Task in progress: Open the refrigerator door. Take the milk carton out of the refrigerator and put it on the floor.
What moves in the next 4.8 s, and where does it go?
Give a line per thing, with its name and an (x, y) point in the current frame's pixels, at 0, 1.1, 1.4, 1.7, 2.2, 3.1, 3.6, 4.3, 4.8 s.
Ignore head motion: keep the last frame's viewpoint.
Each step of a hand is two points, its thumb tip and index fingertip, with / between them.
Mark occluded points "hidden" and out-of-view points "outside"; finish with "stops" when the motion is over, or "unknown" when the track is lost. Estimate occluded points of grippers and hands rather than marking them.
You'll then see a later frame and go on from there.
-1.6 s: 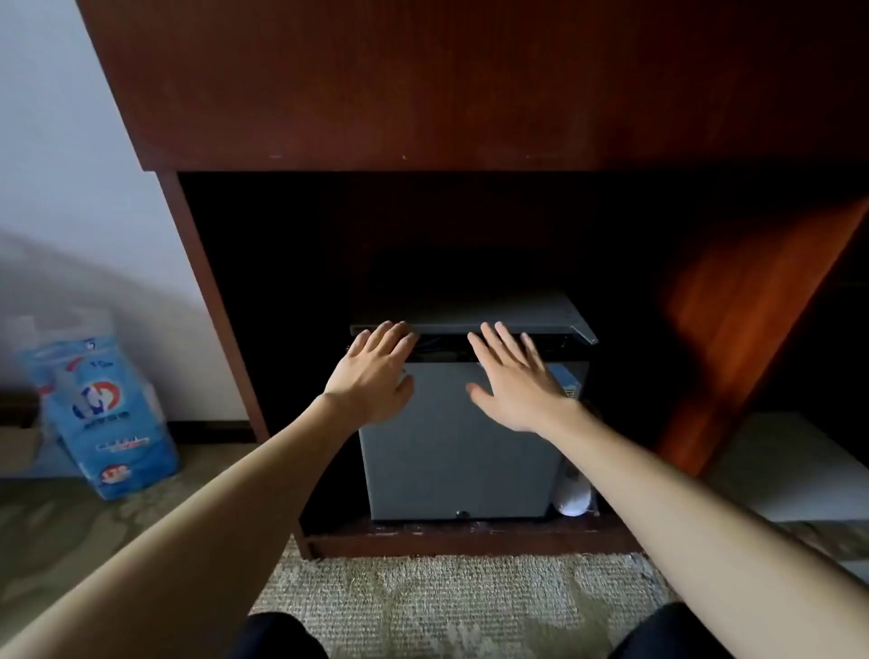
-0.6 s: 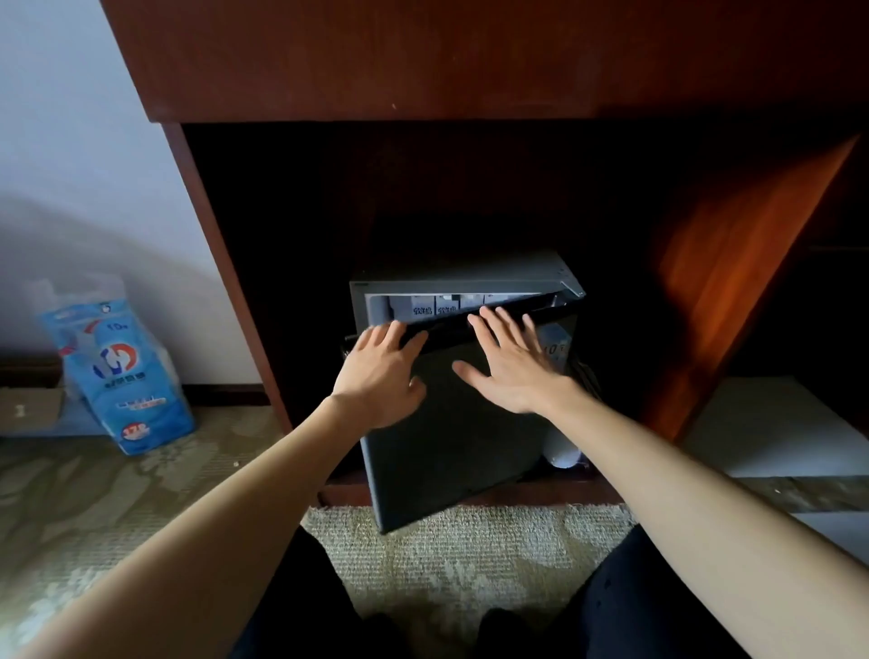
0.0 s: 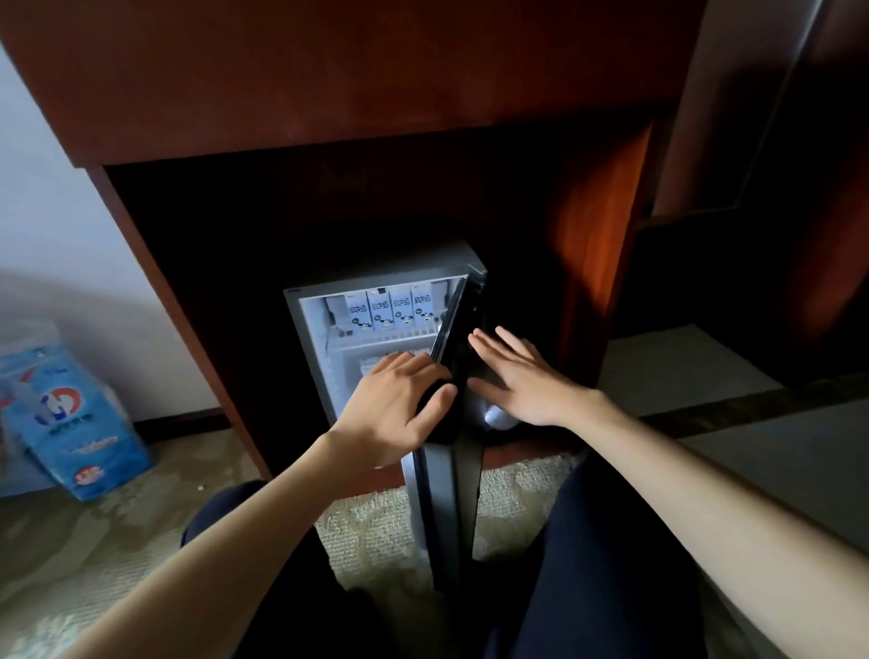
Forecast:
mini fridge door: (451, 435) (546, 395) (555, 387) (565, 373) stops
left hand: (451, 387)/(448, 380) (633, 371)/(646, 331) (636, 353)/(651, 312) (613, 339)/(629, 300) (463, 342)/(472, 306) (362, 350)/(364, 326) (359, 345)/(361, 322) (359, 337)/(344, 312) (355, 328)/(349, 307)
right hand: (469, 380)/(471, 333) (674, 394)/(678, 328) (682, 363)/(690, 303) (662, 368)/(648, 310) (525, 362)/(516, 314) (397, 356)/(391, 321) (392, 350)/(385, 317) (424, 325)/(427, 319) (415, 316)/(427, 298)

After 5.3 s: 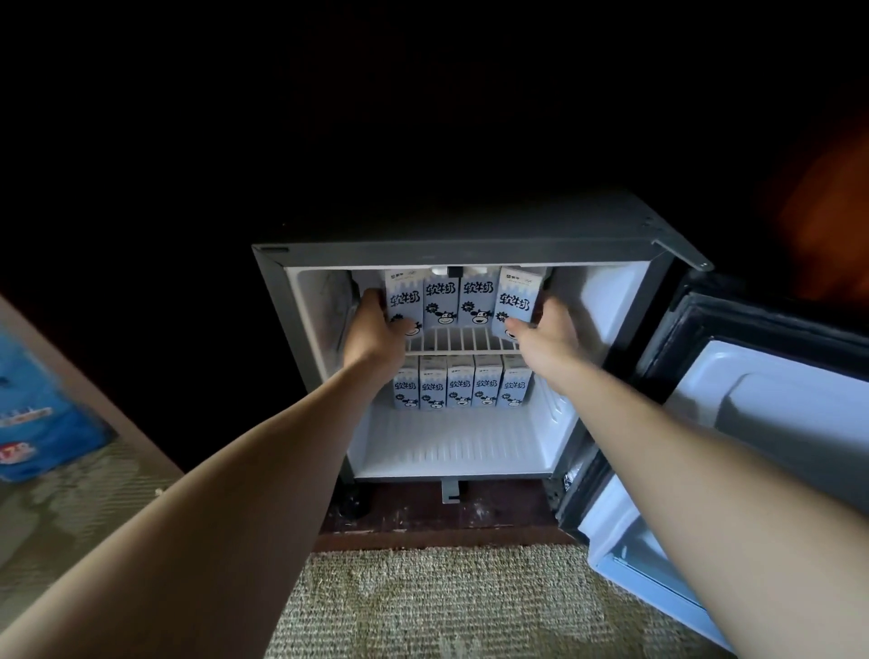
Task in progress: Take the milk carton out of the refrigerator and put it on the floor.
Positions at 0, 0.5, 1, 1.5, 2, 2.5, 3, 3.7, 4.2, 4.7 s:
small milk carton: (405, 302) (443, 345) (773, 521) outside outside outside outside outside outside outside
small milk carton: (516, 302) (524, 343) outside outside outside outside outside outside outside outside
left hand: (406, 318)/(396, 303) (440, 383)/(427, 354) (777, 533)/(736, 476) outside outside outside outside outside outside outside/(805, 526)
right hand: (512, 316)/(529, 307) (512, 372)/(523, 330) (848, 565)/(868, 472) outside outside outside outside outside outside outside

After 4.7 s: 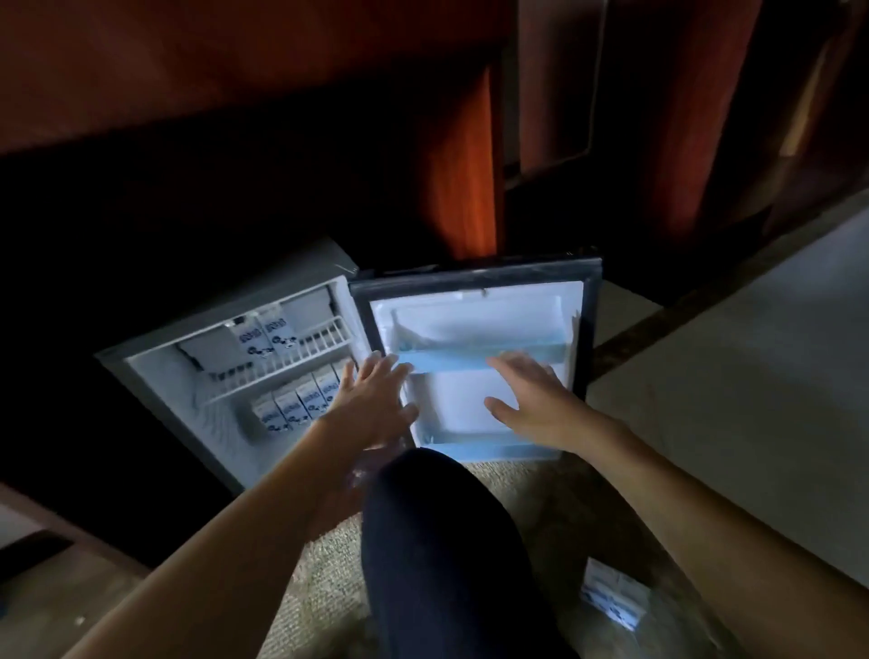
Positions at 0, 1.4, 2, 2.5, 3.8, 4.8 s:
small milk carton: (253, 337) (253, 337) (251, 338) (253, 342) (381, 367) (718, 485)
small milk carton: (278, 329) (278, 329) (280, 328) (281, 331) (439, 360) (794, 507)
left hand: (419, 400)/(411, 359) (257, 365)/(250, 362) (263, 343)/(255, 340) (268, 354)/(256, 343) (405, 360)/(384, 310) (711, 473)/(715, 445)
right hand: (488, 395)/(490, 357) (285, 359)/(298, 330) (278, 345)/(290, 329) (261, 350)/(283, 335) (427, 362)/(443, 319) (756, 498)/(766, 459)

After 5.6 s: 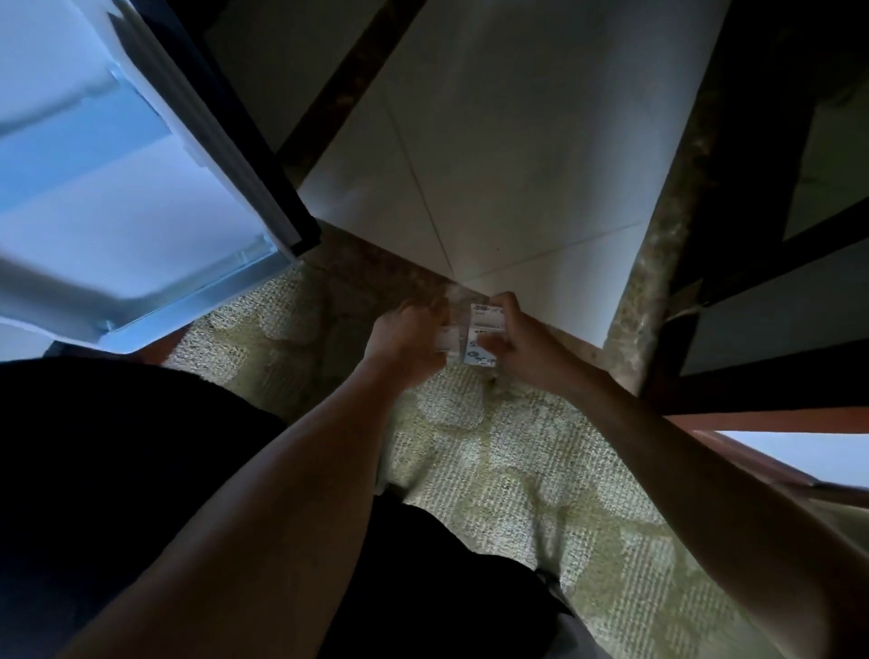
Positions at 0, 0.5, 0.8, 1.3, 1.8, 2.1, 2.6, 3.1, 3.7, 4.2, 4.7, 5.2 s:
small milk carton: (449, 340) (450, 351) (446, 358) (447, 362) (440, 372) (436, 378) (436, 378) hidden hidden hidden hidden hidden
small milk carton: (485, 334) (480, 351) (480, 355) (480, 356) (470, 369) stops
left hand: (443, 352)/(446, 315) (448, 359)/(443, 338) (439, 361)/(446, 337) (445, 374)/(445, 344) (419, 351)/(415, 307) (336, 332)/(332, 281) (21, 309)/outside outside outside outside outside outside
right hand: (481, 340)/(487, 309) (479, 370)/(481, 339) (482, 370)/(482, 340) (478, 371)/(477, 341) (456, 339)/(454, 314) (387, 311)/(377, 280) (122, 281)/(79, 229) outside outside outside outside outside

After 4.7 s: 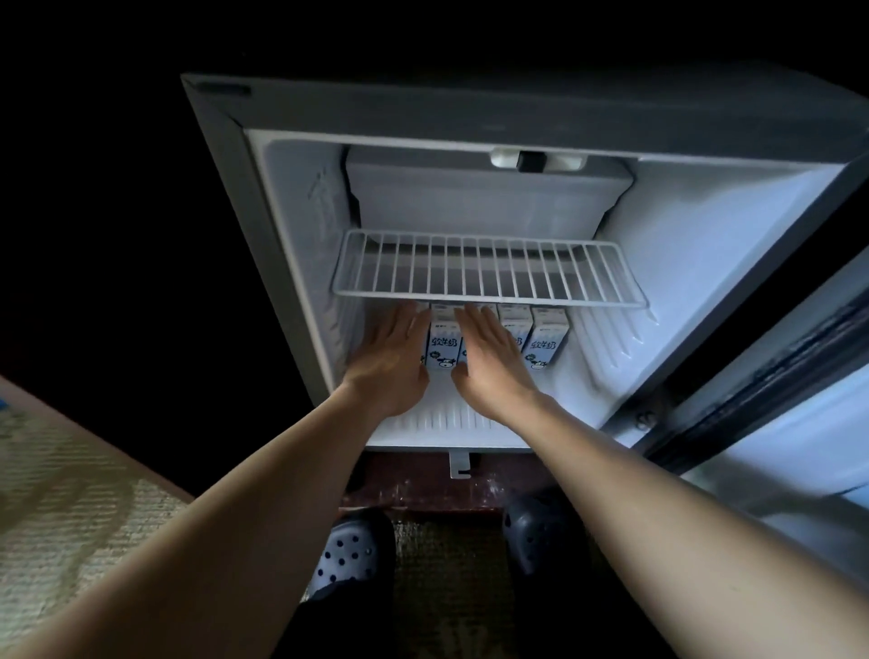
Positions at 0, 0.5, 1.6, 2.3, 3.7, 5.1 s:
small milk carton: (418, 340) (420, 346) (533, 506) hidden hidden outside
small milk carton: (444, 337) (445, 344) (596, 509) hidden hidden outside
left hand: (422, 364)/(425, 305) (404, 373)/(414, 333) (523, 469)/(519, 414) unknown
right hand: (462, 363)/(463, 304) (468, 380)/(457, 324) (599, 545)/(593, 435) unknown

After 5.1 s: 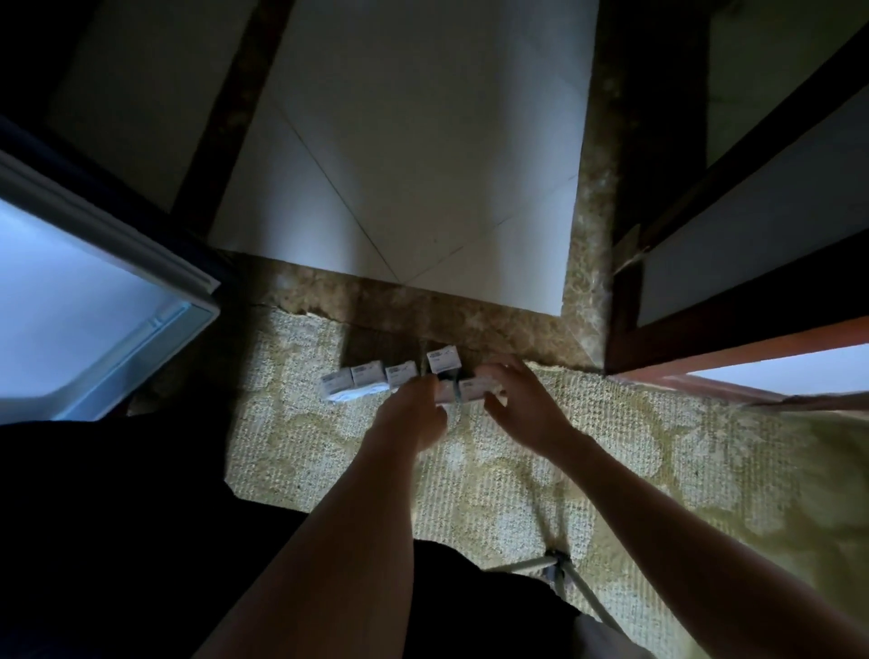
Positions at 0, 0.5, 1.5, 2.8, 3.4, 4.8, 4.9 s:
small milk carton: (444, 391) (427, 424) hidden hidden hidden hidden hidden
small milk carton: (475, 389) (464, 428) hidden hidden hidden hidden hidden
left hand: (441, 405)/(441, 382) (327, 371)/(324, 332) outside outside outside outside unknown
right hand: (489, 397)/(479, 373) (400, 359)/(379, 336) outside outside outside outside unknown

